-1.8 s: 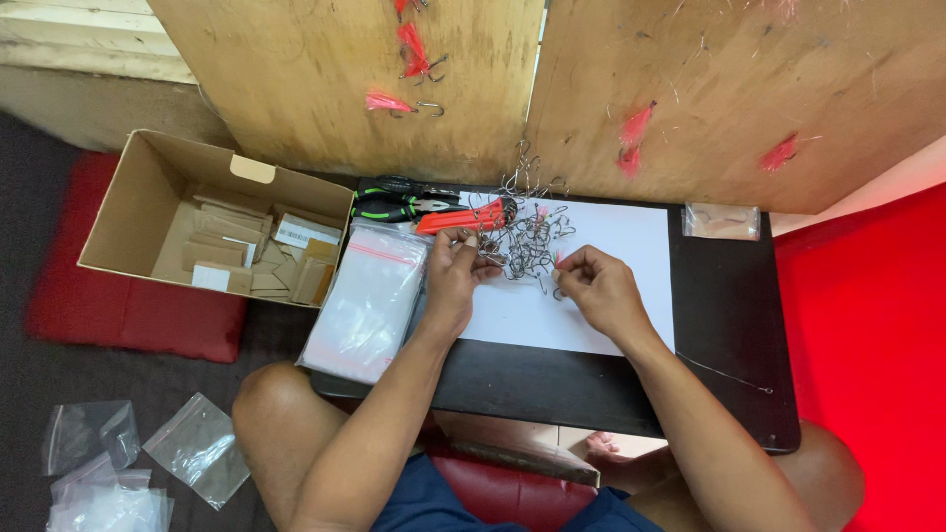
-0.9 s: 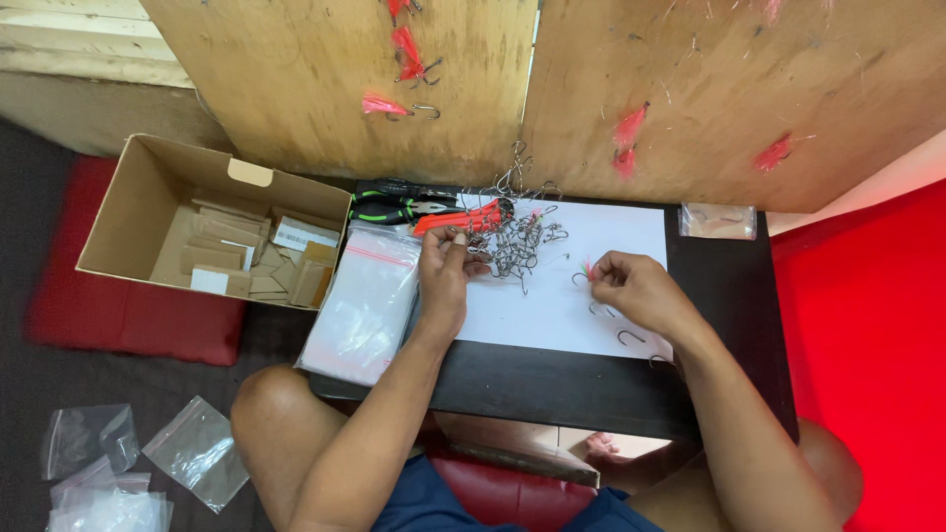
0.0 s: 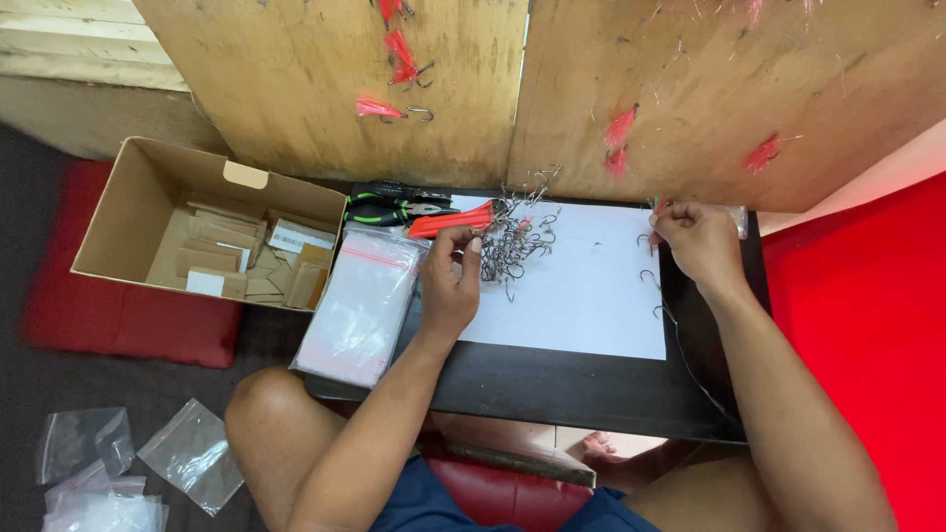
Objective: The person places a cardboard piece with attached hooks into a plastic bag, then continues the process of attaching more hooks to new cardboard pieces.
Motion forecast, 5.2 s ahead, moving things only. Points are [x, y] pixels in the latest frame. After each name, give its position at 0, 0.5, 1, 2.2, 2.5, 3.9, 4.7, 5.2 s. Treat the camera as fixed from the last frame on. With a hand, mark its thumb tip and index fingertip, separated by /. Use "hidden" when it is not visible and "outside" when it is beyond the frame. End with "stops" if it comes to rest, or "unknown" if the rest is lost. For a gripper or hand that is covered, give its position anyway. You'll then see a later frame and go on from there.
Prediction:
hook rig with pink lure: [652, 275] [657, 275] [657, 280] [652, 280] [734, 316] stops
tangled bunch of fishing hooks: [511, 242] [505, 238] [511, 241] [547, 259] [538, 265] [611, 298] stops
small brown cardboard piece: hidden hidden hidden hidden hidden hidden [444, 231] [553, 307]
left hand: [473, 240]/[477, 236] [472, 240]/[475, 236] [474, 244]/[477, 236] [537, 313]/[551, 282] [541, 302]/[547, 292] [434, 187]/[430, 157] [439, 218]/[444, 210] [543, 312]/[549, 296]
right hand: [657, 221]/[653, 219] [671, 230]/[670, 225] [656, 277]/[663, 295] [676, 284]/[684, 297] [727, 267]/[730, 270] [462, 225]/[462, 223] [452, 204]/[448, 201] [574, 282]/[571, 275]

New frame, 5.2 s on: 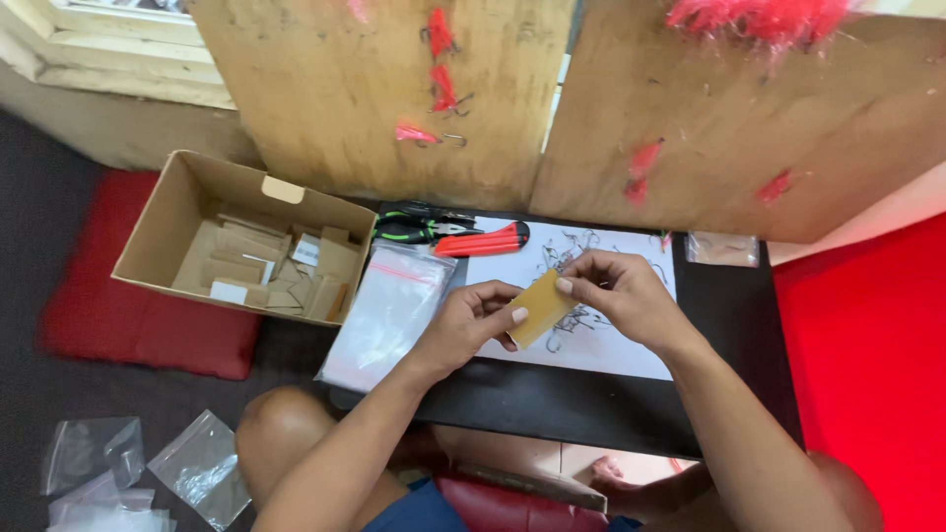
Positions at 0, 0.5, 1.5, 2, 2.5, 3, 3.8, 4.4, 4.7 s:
hook rig with pink lure: [662, 273] [662, 273] [662, 273] [662, 273] [662, 273] [654, 289] [631, 327] [560, 313] [554, 311]
small brown cardboard piece: [540, 307] [572, 295] [546, 312] [569, 304] [536, 288] [528, 280] [564, 311] stops
left hand: [529, 312]/[535, 298] [547, 331]/[547, 300] [532, 303]/[535, 296] [548, 306]/[547, 286] [524, 286]/[530, 285] [517, 280]/[521, 274] [554, 315]/[556, 304] [564, 318]/[558, 305] [558, 317]/[553, 279]
right hand: [559, 283]/[555, 277] [600, 303]/[600, 286] [553, 344]/[556, 348] [558, 334]/[582, 350] [602, 311]/[605, 305] [642, 247]/[646, 245] [641, 284]/[644, 281] [576, 308]/[583, 307] [567, 311]/[570, 308]

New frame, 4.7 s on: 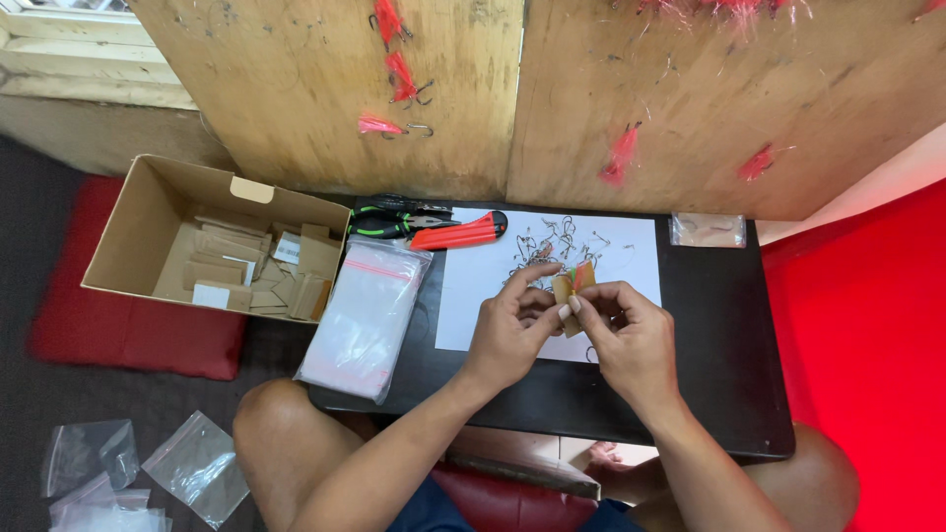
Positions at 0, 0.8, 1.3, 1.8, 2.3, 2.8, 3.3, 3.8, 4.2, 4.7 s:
hook rig with pink lure: [581, 299] [539, 295] [545, 297] [549, 297] [567, 297] [580, 294] [562, 301] [573, 307] [572, 300] [582, 302]
small brown cardboard piece: [575, 297] [545, 271] [545, 271] [548, 273] [558, 284] [577, 301] [553, 285] [556, 297] [550, 292] [558, 300]
left hand: [565, 308]/[560, 269] [524, 271]/[519, 245] [523, 272]/[516, 248] [524, 274]/[519, 255] [546, 286]/[544, 260] [563, 301]/[559, 297] [536, 284]/[530, 279] [541, 291]/[537, 289] [533, 286]/[521, 284] [545, 308]/[546, 277]
right hand: [574, 302]/[578, 299] [565, 316]/[576, 303] [567, 311]/[566, 311] [570, 311]/[574, 304] [583, 304]/[582, 299] [599, 299]/[601, 306] [586, 310]/[586, 307] [598, 313]/[592, 309] [606, 304]/[602, 301] [613, 298]/[599, 292]

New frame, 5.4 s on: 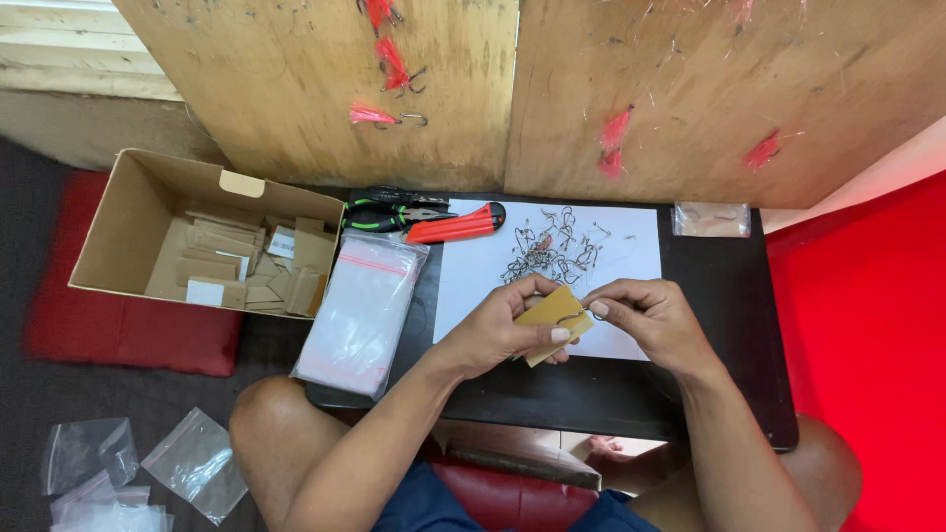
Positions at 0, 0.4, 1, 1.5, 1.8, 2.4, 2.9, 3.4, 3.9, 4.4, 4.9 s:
hook rig with pink lure: [576, 315] [578, 318] [575, 308] [572, 311] [572, 318] [569, 306] [565, 294] [569, 305] [566, 299] [575, 315] [579, 320]
small brown cardboard piece: [553, 321] [553, 329] [548, 317] [546, 317] [548, 318] [540, 296] [555, 306] [545, 291] [559, 312] [550, 308] [563, 330]
left hand: [566, 338]/[571, 302] [573, 355]/[570, 316] [565, 335]/[562, 302] [567, 337]/[563, 302] [563, 342]/[565, 304] [550, 322]/[547, 287] [559, 331]/[566, 291] [540, 319]/[540, 270] [565, 336]/[561, 312] [546, 331]/[551, 314] [565, 352]/[579, 330]
right hand: [589, 300]/[579, 299] [582, 302]/[573, 296] [596, 288]/[580, 277] [576, 312]/[568, 299] [587, 306]/[577, 304] [587, 299]/[584, 294] [582, 289]/[582, 291] [597, 296]/[594, 301] stops

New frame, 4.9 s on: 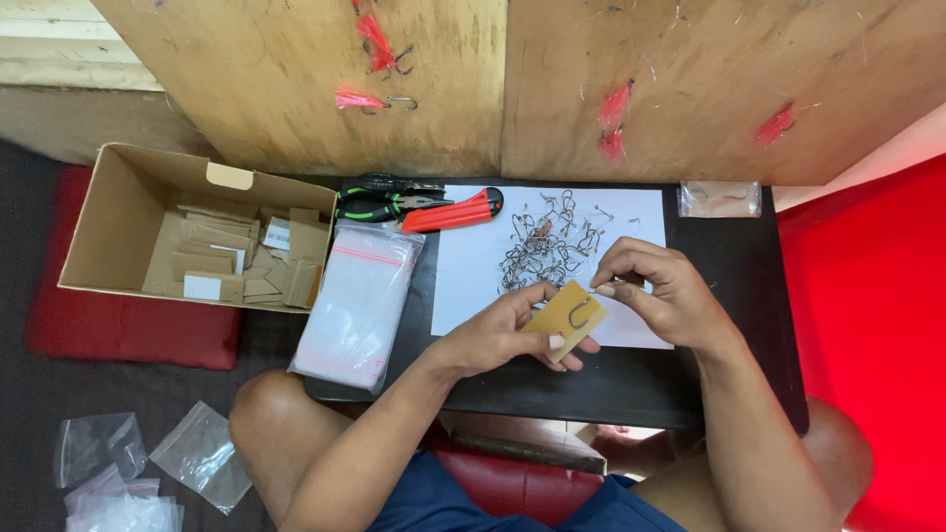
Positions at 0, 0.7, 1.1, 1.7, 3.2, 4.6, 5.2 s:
hook rig with pink lure: [579, 310] [581, 299] [572, 297] [555, 299] [551, 299] [563, 290] [571, 300]
small brown cardboard piece: [563, 321] [559, 311] [557, 312] [543, 301] [545, 281] [578, 275] [572, 291]
left hand: [565, 344]/[580, 320] [570, 316]/[577, 299] [568, 318]/[572, 303] [557, 299]/[547, 283] [529, 300]/[541, 254] [554, 307]/[563, 258] [548, 314]/[567, 268]
right hand: [597, 284]/[593, 286] [598, 275]/[595, 276] [588, 278]/[580, 275] [568, 287]/[565, 282] [568, 313]/[562, 288] [582, 282]/[582, 283] [591, 285]/[587, 281]

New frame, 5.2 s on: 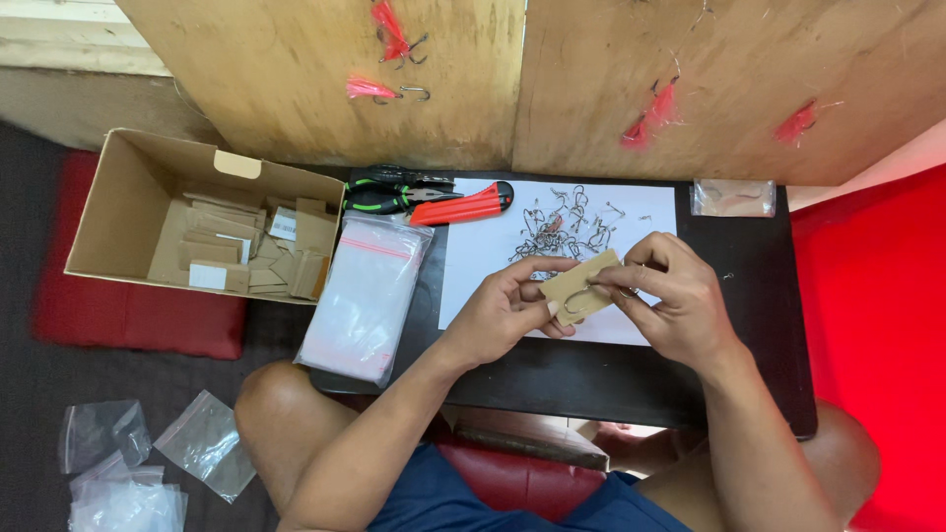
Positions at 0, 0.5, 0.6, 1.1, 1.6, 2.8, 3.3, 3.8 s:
hook rig with pink lure: [579, 296] [579, 299] [578, 300] [579, 304] [571, 281] [572, 301] [580, 318] [582, 317]
small brown cardboard piece: [581, 287] [578, 292] [578, 293] [581, 281] [576, 267] [573, 283] [570, 299] [569, 302]
left hand: [556, 309]/[576, 264] [553, 305]/[572, 265] [557, 308]/[571, 271] [558, 303]/[567, 265] [551, 299]/[557, 258] [545, 303]/[561, 263] [547, 325]/[563, 293] [569, 321]/[563, 294]
right hand: [600, 280]/[597, 277] [603, 286]/[598, 282] [604, 283]/[599, 282] [598, 296]/[598, 291] [588, 280]/[593, 284] [592, 289]/[589, 292] [599, 303]/[590, 302] [597, 305]/[591, 308]

